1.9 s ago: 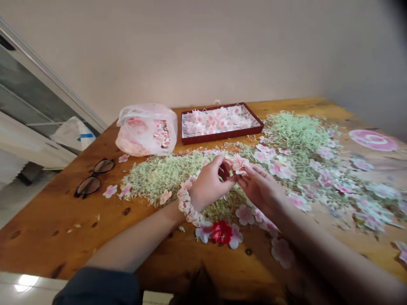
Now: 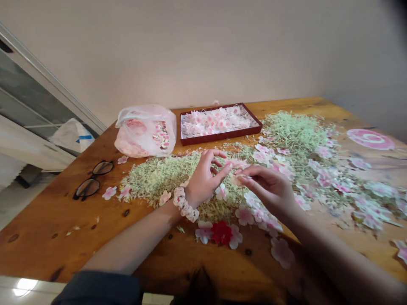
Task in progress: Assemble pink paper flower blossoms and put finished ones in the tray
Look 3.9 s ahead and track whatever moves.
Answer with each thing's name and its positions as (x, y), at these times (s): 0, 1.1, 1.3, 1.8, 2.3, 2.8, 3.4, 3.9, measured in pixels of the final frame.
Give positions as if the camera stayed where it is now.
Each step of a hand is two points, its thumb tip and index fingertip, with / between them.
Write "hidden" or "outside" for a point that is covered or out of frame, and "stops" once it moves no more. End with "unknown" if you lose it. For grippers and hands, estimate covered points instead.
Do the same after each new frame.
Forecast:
pink paper blossom: (238, 177) (246, 171) (253, 166) (256, 173) (244, 187) (247, 190) (247, 190) (243, 182)
left hand: (232, 165)/(226, 159) (240, 173)/(243, 168) (243, 182)/(245, 177) (240, 171)/(238, 173) (244, 173)/(237, 184) (246, 180)/(237, 190) (249, 181)/(239, 191) (247, 174)/(240, 185)
right hand: (240, 180)/(238, 178) (253, 166)/(251, 169) (259, 160)/(259, 163) (261, 169)/(258, 171) (249, 190)/(248, 190) (248, 191)/(247, 192) (251, 188)/(249, 192) (248, 177)/(249, 181)

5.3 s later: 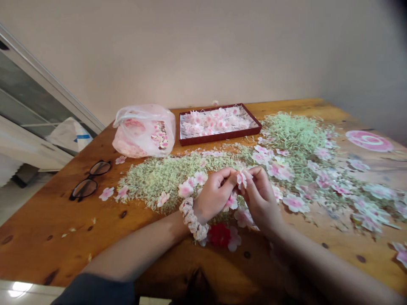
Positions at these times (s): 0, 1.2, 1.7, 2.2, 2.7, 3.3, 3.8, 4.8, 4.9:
pink paper blossom: (242, 178) hidden hidden (190, 116) stops
pale pink paper petal layer: hidden (204, 195) (204, 195) (204, 195) (204, 195) (204, 195) (204, 195) (224, 192) (227, 190)
left hand: (244, 173)/(240, 188) (199, 119)/(195, 96) (206, 125)/(203, 99) (206, 148)/(200, 123) (212, 175)/(216, 161) (197, 166)/(200, 158) (202, 174)/(198, 178) (224, 191)/(221, 191) (233, 202)/(230, 201)

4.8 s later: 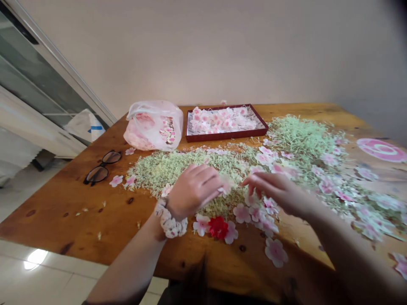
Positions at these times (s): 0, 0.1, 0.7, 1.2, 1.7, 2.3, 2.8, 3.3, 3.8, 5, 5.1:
pale pink paper petal layer: (224, 187) (227, 185) (243, 175) (241, 177) (238, 189) (232, 192) (232, 188) (232, 183) (231, 182) stops
pink paper petal layer: (188, 183) (188, 183) (191, 180) (201, 176) (227, 188) (231, 193) (230, 189) (229, 185) (228, 183) stops
left hand: (224, 186)/(221, 186) (232, 196)/(229, 196) (192, 182)/(190, 177) (207, 180)/(199, 177) (226, 184)/(227, 176) (232, 184)/(233, 176) (231, 183)/(227, 172) (228, 183)/(225, 171) stops
right hand: (249, 178)/(251, 193) (236, 191)/(242, 206) (246, 174)/(242, 176) (245, 175)/(245, 174) (241, 184)/(244, 190) (234, 189)/(240, 191) (237, 184)/(238, 173) (241, 183)/(242, 184) (240, 183)/(243, 186) (245, 178)/(242, 178) (245, 178)/(242, 178)

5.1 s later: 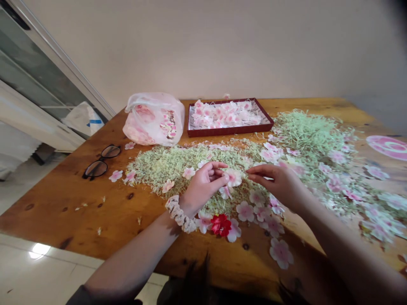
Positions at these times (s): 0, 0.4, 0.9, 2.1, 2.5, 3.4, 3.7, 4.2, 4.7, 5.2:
pale pink paper petal layer: (233, 177) (234, 178) (236, 180) (235, 178) (236, 179) (267, 153) (265, 155) (252, 181) (255, 177) (255, 192)
left hand: (230, 177)/(228, 169) (231, 178)/(229, 170) (234, 180)/(231, 171) (233, 180)/(233, 173) (235, 182)/(235, 176) (235, 183)/(240, 181) (236, 185)/(241, 184) (238, 187)/(244, 172) (241, 186)/(236, 188) (239, 179)/(235, 191)
right hand: (249, 175)/(246, 175) (252, 170)/(247, 165) (241, 188)/(241, 188) (240, 182)/(235, 179) (237, 183)/(235, 176) (271, 156)/(269, 157) (269, 157)/(267, 159) (251, 184)/(251, 187) (254, 173)/(252, 176) (254, 193)/(249, 191)

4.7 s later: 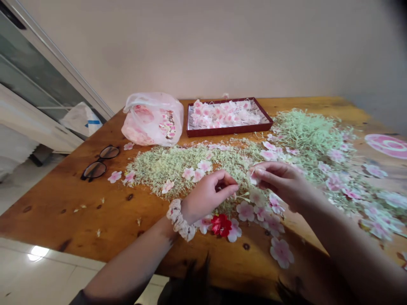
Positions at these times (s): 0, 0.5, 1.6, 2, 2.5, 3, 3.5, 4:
pale pink paper petal layer: (254, 177) (255, 192) (252, 199) (244, 198) (241, 190) (239, 186) (233, 182) (236, 180)
left hand: (241, 186)/(236, 188) (239, 179)/(235, 191) (243, 186)/(241, 193) (243, 186)/(236, 194) (243, 185)/(236, 193) (239, 184)/(234, 192) (191, 169)/(185, 163) (191, 168)/(191, 168)
right hand: (254, 173)/(251, 176) (254, 193)/(249, 191) (250, 195)/(245, 199) (243, 194)/(242, 195) (241, 192)/(244, 184) (238, 189)/(239, 180) (241, 187)/(239, 178) (247, 177)/(244, 178)

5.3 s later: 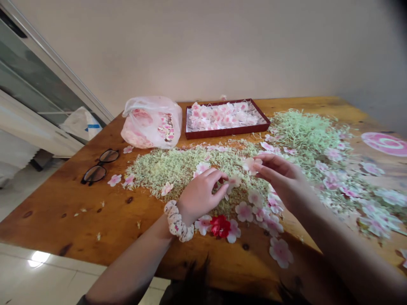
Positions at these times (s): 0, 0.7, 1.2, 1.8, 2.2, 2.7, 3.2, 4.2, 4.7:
pale pink paper petal layer: (251, 166) (266, 156) (263, 158) (238, 190) (236, 182) stops
whitish paper petal layer: (255, 197) (255, 197) (245, 190) (236, 190) (234, 183) (236, 184) (233, 181) stops
left hand: (228, 185)/(229, 183) (241, 206)/(243, 203) (241, 191)/(246, 189) (235, 185)/(234, 170) (237, 184)/(232, 173) (237, 180)/(230, 173) (234, 181)/(235, 176) stops
right hand: (256, 167)/(253, 160) (270, 155)/(269, 154) (267, 157)/(267, 155) (239, 186)/(244, 188) (239, 183)/(244, 178) (239, 184)/(240, 173) (249, 185)/(250, 187) (252, 172)/(256, 177) (253, 173)/(249, 172)

